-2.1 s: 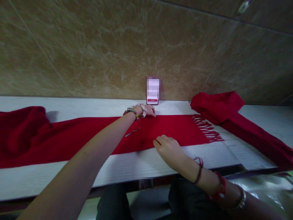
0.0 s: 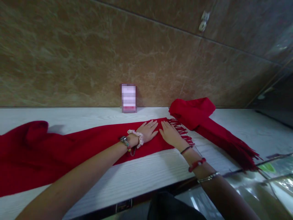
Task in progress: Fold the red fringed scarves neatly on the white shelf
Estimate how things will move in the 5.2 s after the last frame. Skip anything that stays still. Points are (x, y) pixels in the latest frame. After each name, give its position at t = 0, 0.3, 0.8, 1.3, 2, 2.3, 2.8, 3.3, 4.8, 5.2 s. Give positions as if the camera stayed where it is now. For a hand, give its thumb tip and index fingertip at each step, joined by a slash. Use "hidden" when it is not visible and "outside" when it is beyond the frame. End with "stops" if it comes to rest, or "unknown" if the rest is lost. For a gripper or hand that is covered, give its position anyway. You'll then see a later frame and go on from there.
red fringed scarf: (78, 149) (68, 153) (68, 153) (68, 153) (68, 153) (73, 157) (62, 159) (76, 158) (75, 161) (75, 161)
left hand: (157, 132)/(158, 124) (154, 133)/(154, 125) (150, 134)/(149, 126) (114, 143)/(120, 133) (71, 140)/(78, 136) (48, 143)/(55, 140) (49, 135)/(57, 133) (69, 142)/(71, 141) (79, 139)/(85, 134) (88, 143)/(89, 133)
right hand: (162, 128)/(162, 121) (162, 130)/(162, 123) (157, 128)/(156, 122) (152, 126)/(152, 120) (111, 148)/(108, 138) (111, 148)/(109, 139) (112, 147)/(109, 138) (112, 147)/(109, 138) (110, 147)/(110, 136) (110, 147)/(112, 134)

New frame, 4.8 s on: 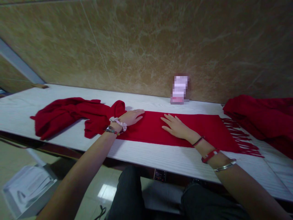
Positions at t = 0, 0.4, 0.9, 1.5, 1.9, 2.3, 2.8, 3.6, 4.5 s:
red fringed scarf: (140, 128) (140, 128) (140, 128) (130, 124) (128, 126) (130, 125) (131, 125) (129, 126) (128, 127)
left hand: (141, 115)/(143, 113) (145, 120)/(146, 113) (109, 104)/(108, 99) (73, 90)/(75, 92) (93, 112)/(98, 111) (115, 127)/(120, 125) (118, 129)/(123, 127) (110, 134)/(120, 134) (106, 137)/(111, 138)

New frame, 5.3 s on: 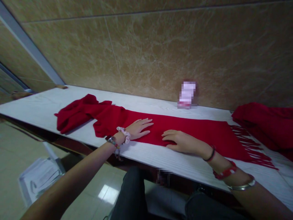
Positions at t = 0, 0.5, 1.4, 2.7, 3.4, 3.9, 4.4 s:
left hand: (150, 132)/(154, 125) (148, 129)/(151, 124) (148, 130)/(151, 124) (166, 137)/(170, 125) (160, 131)/(162, 121) (156, 126)/(152, 116) (147, 127)/(146, 118)
right hand: (166, 146)/(161, 142) (173, 146)/(170, 148) (174, 139)/(169, 138) (173, 147)/(175, 127) (172, 127)/(174, 116) (170, 129)/(171, 120) (158, 128)/(159, 119)

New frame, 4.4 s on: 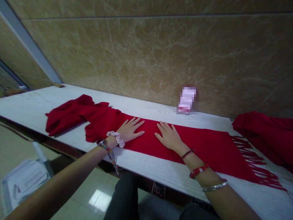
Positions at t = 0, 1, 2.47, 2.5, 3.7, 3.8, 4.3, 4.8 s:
red fringed scarf: (124, 120) (124, 120) (129, 129) (129, 129) (123, 125) stops
left hand: (144, 132)/(144, 122) (140, 151)/(139, 129) (146, 150)/(149, 146) (146, 149)/(150, 146) (149, 140)/(152, 131) (150, 142)/(152, 131) (150, 145)/(150, 127) (149, 144)/(148, 126)
right hand: (156, 133)/(158, 124) (160, 131)/(159, 124) (165, 151)/(158, 150) (166, 150)/(158, 149) (163, 157)/(158, 154) (163, 147)/(158, 140) (152, 151)/(160, 133) (172, 136)/(179, 125)

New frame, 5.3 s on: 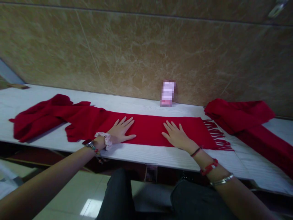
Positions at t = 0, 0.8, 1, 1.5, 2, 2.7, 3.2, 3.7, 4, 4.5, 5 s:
red fringed scarf: (108, 122) (108, 122) (108, 122) (108, 122) (127, 129) (138, 124) (137, 120) (145, 123) (140, 122) (137, 126) (135, 126)
left hand: (135, 136)/(134, 121) (142, 124)/(144, 117) (142, 124)/(144, 117) (143, 120)/(145, 114) (144, 117)/(143, 116) (155, 105)/(152, 107) unknown
right hand: (162, 134)/(163, 125) (189, 123)/(190, 118) (179, 123)/(181, 116) (147, 146)/(145, 140) (141, 141)/(140, 142) (158, 131)/(155, 129) (223, 139)/(217, 134) (223, 142)/(214, 137) (223, 144)/(213, 137) (226, 144)/(216, 136) (223, 138)/(215, 133)

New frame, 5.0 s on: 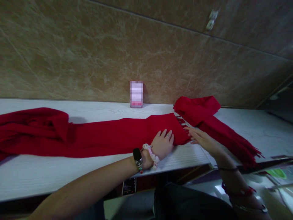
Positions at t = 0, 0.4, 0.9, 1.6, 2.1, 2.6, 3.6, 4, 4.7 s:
red fringed scarf: (98, 138) (97, 138) (97, 138) (97, 138) (97, 138) (97, 138) (94, 140) (98, 139) (105, 137)
left hand: (173, 145)/(174, 136) (166, 147)/(169, 137) (159, 127)/(157, 118) (154, 126)/(150, 119) (121, 128)/(122, 121) (96, 125)/(101, 119) (77, 147)/(82, 140) (83, 147)/(87, 140) (96, 147)/(99, 137)
right hand: (188, 133)/(182, 129) (183, 134)/(180, 126) (165, 121)/(163, 114) (162, 122)/(163, 115) (160, 126)/(159, 120) (113, 143)/(111, 134) (132, 144)/(111, 139) (133, 139)/(127, 140) (134, 140)/(130, 141)

